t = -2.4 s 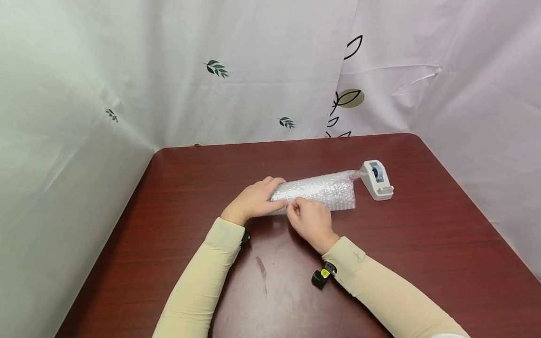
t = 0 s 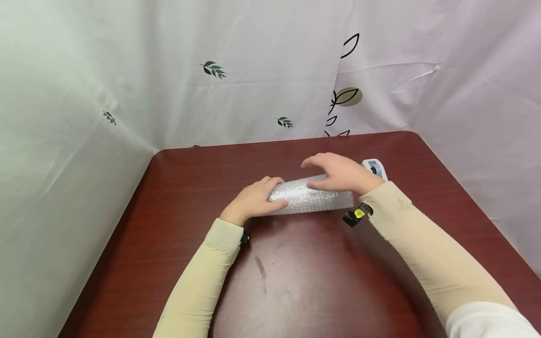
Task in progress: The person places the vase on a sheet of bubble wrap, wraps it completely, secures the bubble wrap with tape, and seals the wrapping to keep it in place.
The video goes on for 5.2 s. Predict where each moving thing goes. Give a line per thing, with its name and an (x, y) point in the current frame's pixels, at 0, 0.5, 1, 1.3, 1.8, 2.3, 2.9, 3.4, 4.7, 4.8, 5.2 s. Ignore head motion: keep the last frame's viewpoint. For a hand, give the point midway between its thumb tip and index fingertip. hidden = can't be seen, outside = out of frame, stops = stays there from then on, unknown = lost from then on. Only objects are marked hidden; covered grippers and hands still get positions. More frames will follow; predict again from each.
bubble-wrapped vase: (308, 194) (306, 194) (305, 189) (303, 188) (298, 187) (296, 177) (293, 170) stops
left hand: (283, 195) (281, 191) (274, 180) (277, 184) (285, 188) (284, 182) (284, 178) (280, 178) stops
right hand: (303, 179) (301, 190) (303, 182) (304, 181) (294, 176) (291, 166) (291, 157) (289, 158) (296, 161) (297, 159) (301, 155)

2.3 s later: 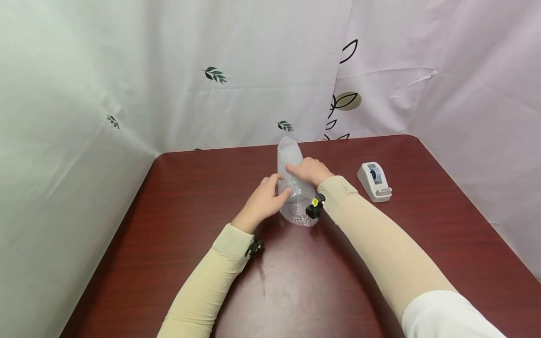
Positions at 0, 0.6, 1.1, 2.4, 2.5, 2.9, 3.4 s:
right hand: (291, 169) (291, 160) (289, 161) (296, 164) (297, 162) stops

